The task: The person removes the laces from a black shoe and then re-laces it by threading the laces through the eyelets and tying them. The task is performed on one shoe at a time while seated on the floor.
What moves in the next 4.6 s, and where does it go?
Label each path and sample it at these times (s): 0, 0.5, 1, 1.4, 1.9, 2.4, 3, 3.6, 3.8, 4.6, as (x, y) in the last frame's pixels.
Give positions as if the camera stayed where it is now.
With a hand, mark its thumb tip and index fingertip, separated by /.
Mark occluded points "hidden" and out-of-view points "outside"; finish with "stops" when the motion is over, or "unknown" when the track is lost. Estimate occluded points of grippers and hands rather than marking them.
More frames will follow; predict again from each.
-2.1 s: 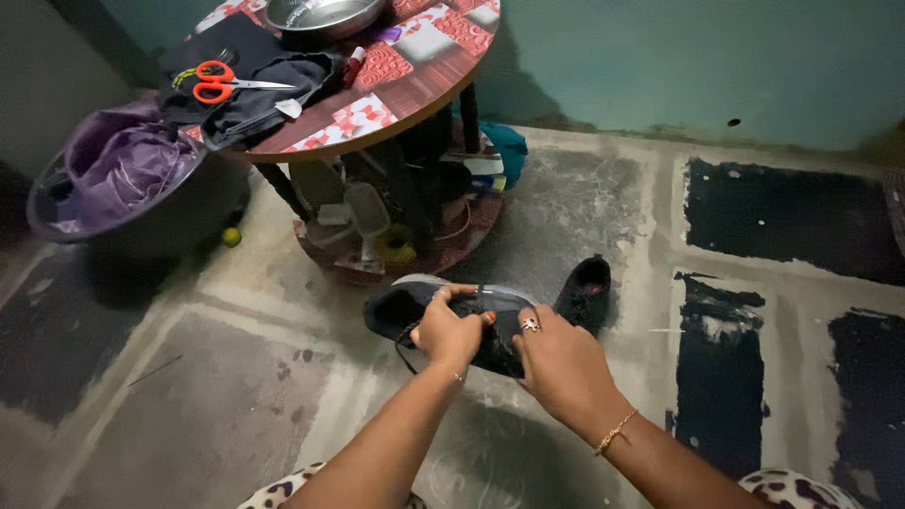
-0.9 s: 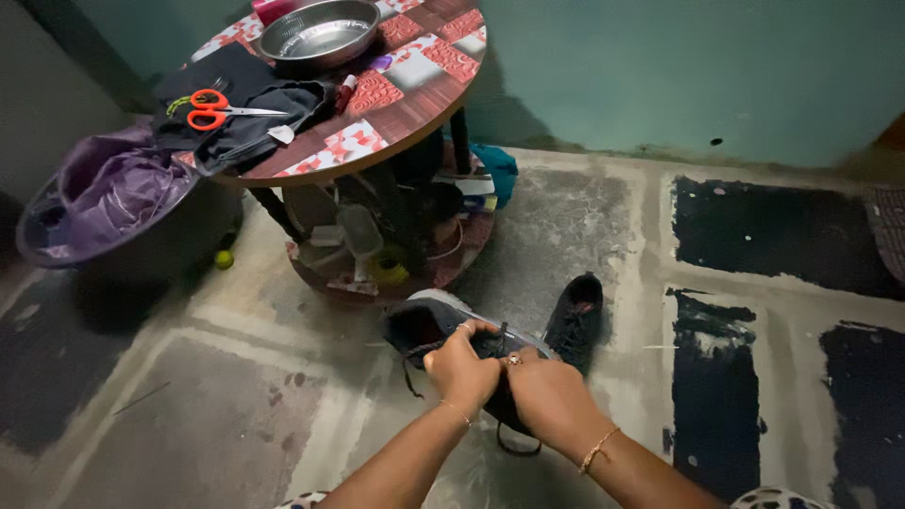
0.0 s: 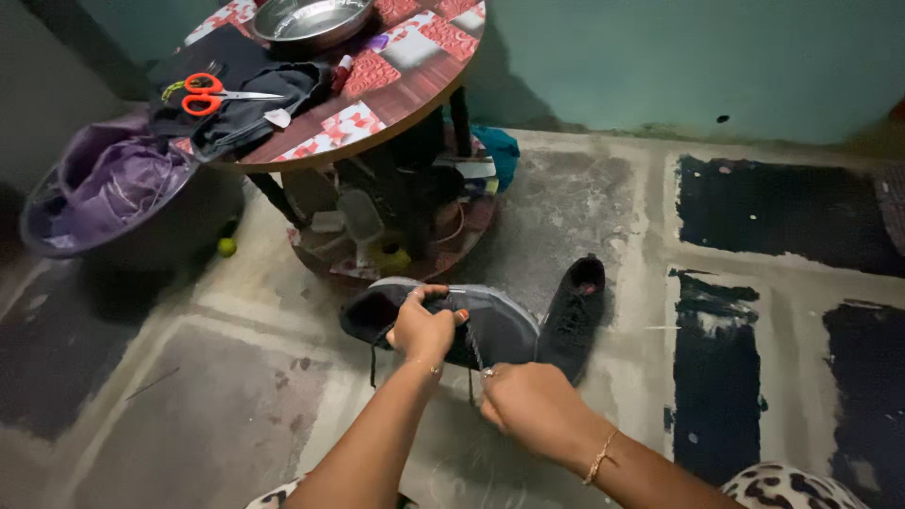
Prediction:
black sneaker with grey sole: (450, 324) (469, 330) (475, 329) (480, 335) (483, 338) (480, 340) (482, 346) (491, 348) (494, 350) (480, 340)
black shoelace: (472, 346) (492, 357) (497, 356) (504, 358) (508, 360) (504, 361) (505, 361) (505, 364) (505, 365) (492, 359)
left hand: (464, 314)/(445, 294) (497, 330)/(479, 305) (505, 339)/(490, 314) (513, 344)/(499, 318) (516, 346)/(498, 317) (508, 336)/(488, 314) (509, 336)/(486, 316) (511, 333)/(489, 316) (510, 331)/(488, 316) (495, 326)/(469, 313)
right hand: (499, 406)/(511, 408) (500, 364)/(518, 343) (505, 357)/(528, 355) (512, 351)/(534, 353) (521, 352)/(529, 354) (514, 351)/(526, 344) (518, 337)/(526, 335) (516, 344)/(518, 333) (515, 345)/(519, 335) (508, 360)/(516, 360)

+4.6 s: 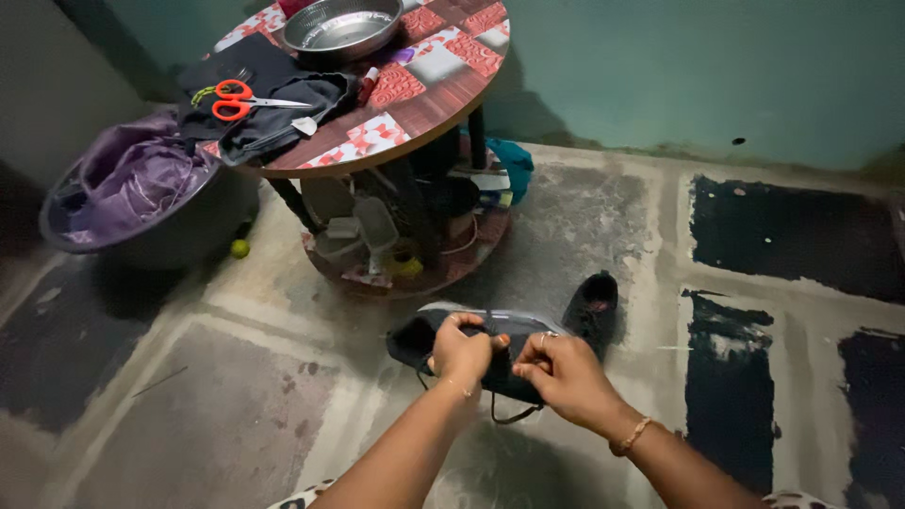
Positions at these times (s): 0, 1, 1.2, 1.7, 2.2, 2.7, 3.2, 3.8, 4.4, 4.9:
black sneaker with grey sole: (489, 351) (483, 351) (482, 352) (486, 349) (488, 355) (489, 353) (494, 361) (466, 342) (478, 340) (487, 352)
left hand: (505, 338)/(479, 324) (500, 341)/(480, 336) (501, 342)/(481, 338) (504, 344)/(488, 342) (511, 345)/(494, 346) (513, 347)/(497, 347) (522, 347)/(500, 347) (482, 328)/(453, 323) (494, 322)/(466, 329) (510, 331)/(484, 338)
right hand: (517, 371)/(525, 371) (518, 364)/(523, 346) (513, 370)/(528, 355) (513, 368)/(527, 350) (517, 365)/(523, 357) (519, 362)/(532, 353) (534, 361)/(533, 354) (526, 391)/(506, 372) (523, 373)/(529, 347) (533, 371)/(529, 350)

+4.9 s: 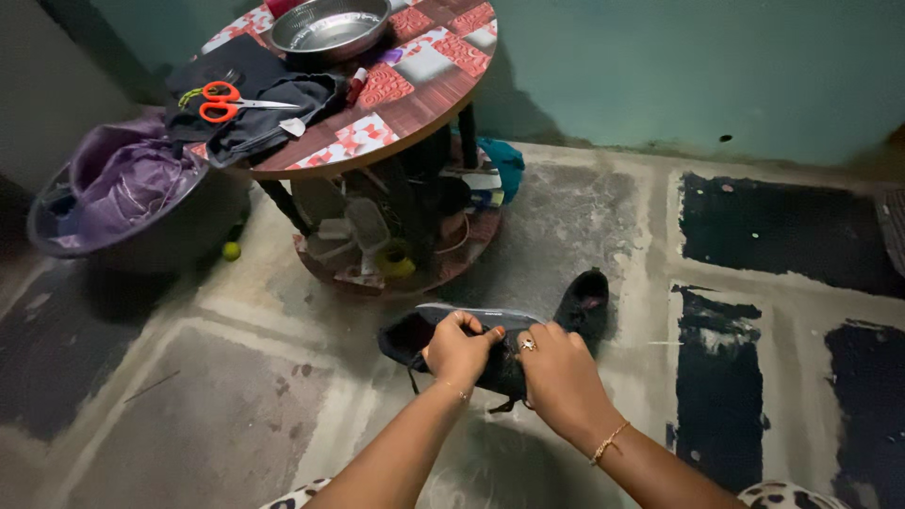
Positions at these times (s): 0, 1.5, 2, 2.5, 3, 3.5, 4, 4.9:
black sneaker with grey sole: (481, 351) (440, 318) (444, 302) (436, 299) (439, 307) (445, 308) (482, 327) (493, 343)
black shoelace: (503, 366) (492, 362) (509, 331) (513, 321) (516, 306) (515, 315) (522, 332) (522, 339)
left hand: (504, 330)/(478, 338) (437, 297)/(419, 312) (453, 304)/(425, 285) (437, 313)/(414, 276) (436, 309)/(410, 278) (446, 305)/(424, 282) (489, 332)/(478, 308) (498, 345)/(493, 333)
right hand: (526, 369)/(522, 348) (568, 393)/(578, 391) (618, 381)/(615, 381) (637, 372)/(634, 377) (638, 369)/(636, 373) (625, 361)/(627, 354) (539, 348)/(548, 325) (541, 342)/(545, 337)

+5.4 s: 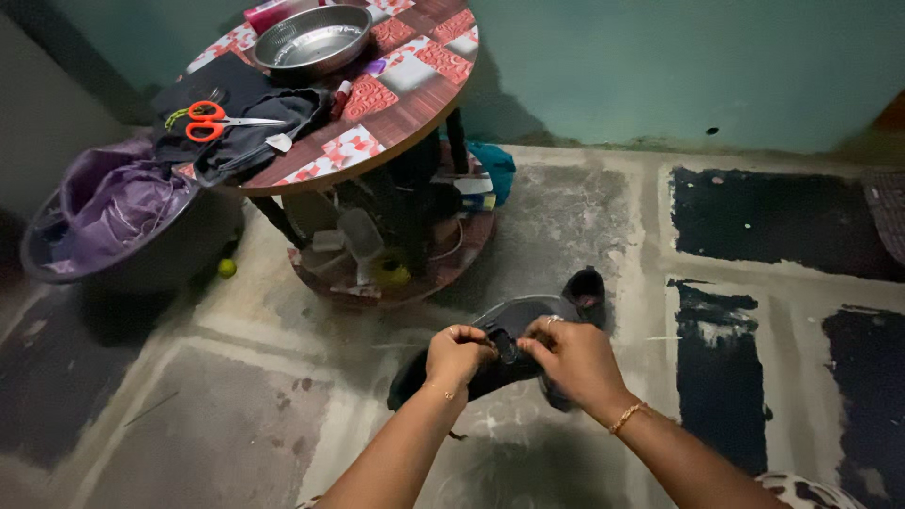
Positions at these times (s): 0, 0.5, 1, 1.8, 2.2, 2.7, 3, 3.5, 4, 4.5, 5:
black sneaker with grey sole: (488, 352) (485, 361) (486, 359) (488, 364) (488, 367) (489, 374) (493, 374) (496, 384) (509, 420) (525, 424) (517, 397)
black shoelace: (511, 349) (516, 360) (507, 362) (506, 362) (510, 366) (514, 372) (509, 369) (511, 373) (508, 393) (515, 394) (522, 381)
left hand: (493, 354)/(485, 338) (498, 355)/(482, 345) (499, 353)/(479, 348) (498, 364)/(486, 353) (501, 368)/(489, 357) (505, 376)/(493, 363) (505, 374)/(495, 362) (501, 374)/(498, 366) (501, 384)/(501, 377) (515, 415)/(517, 404) (527, 399)/(516, 390)
right hand: (523, 343)/(531, 338) (532, 342)/(529, 335) (518, 355)/(515, 345) (519, 358)/(515, 346) (524, 368)/(524, 356) (524, 363)/(526, 357) (518, 368)/(516, 363) (519, 387)/(526, 379) (519, 428)/(524, 420) (525, 406)/(527, 401) (529, 379)/(533, 376)

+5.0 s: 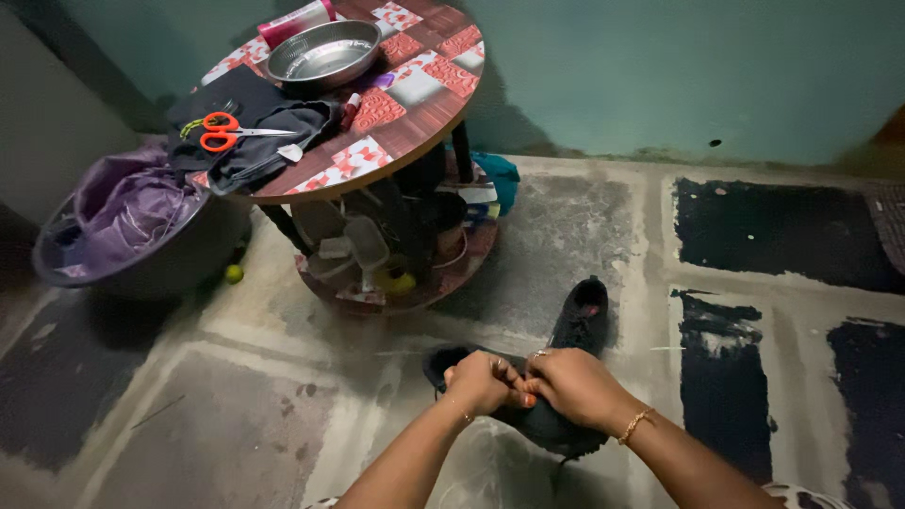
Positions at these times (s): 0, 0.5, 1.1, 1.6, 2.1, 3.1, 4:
black sneaker with grey sole: (519, 403) (514, 409) (502, 397) (478, 375) (520, 375) (496, 363) (505, 352)
black shoelace: (525, 387) (523, 386) (524, 376) (568, 328) (531, 353) (497, 361) (505, 357)
left hand: (530, 405)/(518, 396) (522, 404)/(511, 399) (522, 384)/(510, 383) (489, 367)/(479, 374) (517, 361)/(498, 367) (493, 342)/(506, 342) (509, 341)/(510, 341)
right hand: (531, 386)/(535, 382) (531, 389)/(527, 382) (527, 365)/(527, 356) (598, 306)/(594, 302) (542, 344)/(536, 330) (501, 351)/(512, 343) (510, 352)/(518, 351)

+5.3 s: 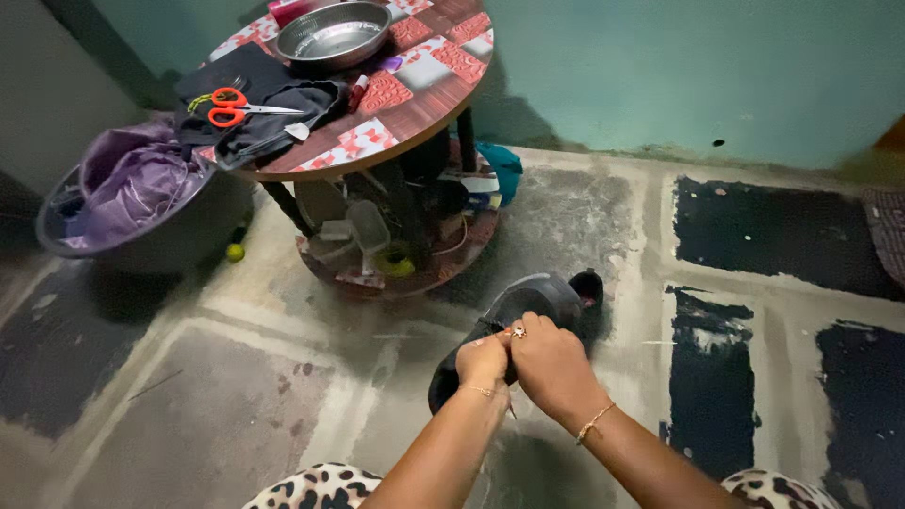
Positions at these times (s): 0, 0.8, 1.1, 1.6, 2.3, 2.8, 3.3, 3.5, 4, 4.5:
black sneaker with grey sole: (506, 339) (509, 333) (518, 340) (511, 338) (512, 343) (517, 349) (502, 344) (517, 346) (511, 351) (484, 343)
black shoelace: (505, 341) (509, 338) (518, 345) (509, 348) (517, 348) (517, 351) (504, 348) (513, 349) (512, 352) (489, 364)
left hand: (512, 331)/(514, 328) (512, 331)/(514, 326) (522, 337)/(518, 340) (511, 331)/(512, 328) (508, 338)/(520, 337) (513, 346)/(522, 348) (507, 339)/(508, 339) (511, 340)/(520, 344) (509, 345)/(519, 349) (487, 333)/(487, 332)
right hand: (521, 350)/(520, 341) (517, 350)/(525, 337) (531, 340)/(535, 337) (528, 360)/(512, 346) (526, 354)/(534, 346) (529, 370)/(530, 363) (521, 370)/(525, 355) (525, 358)/(527, 344) (530, 361)/(527, 352) (499, 400)/(502, 395)

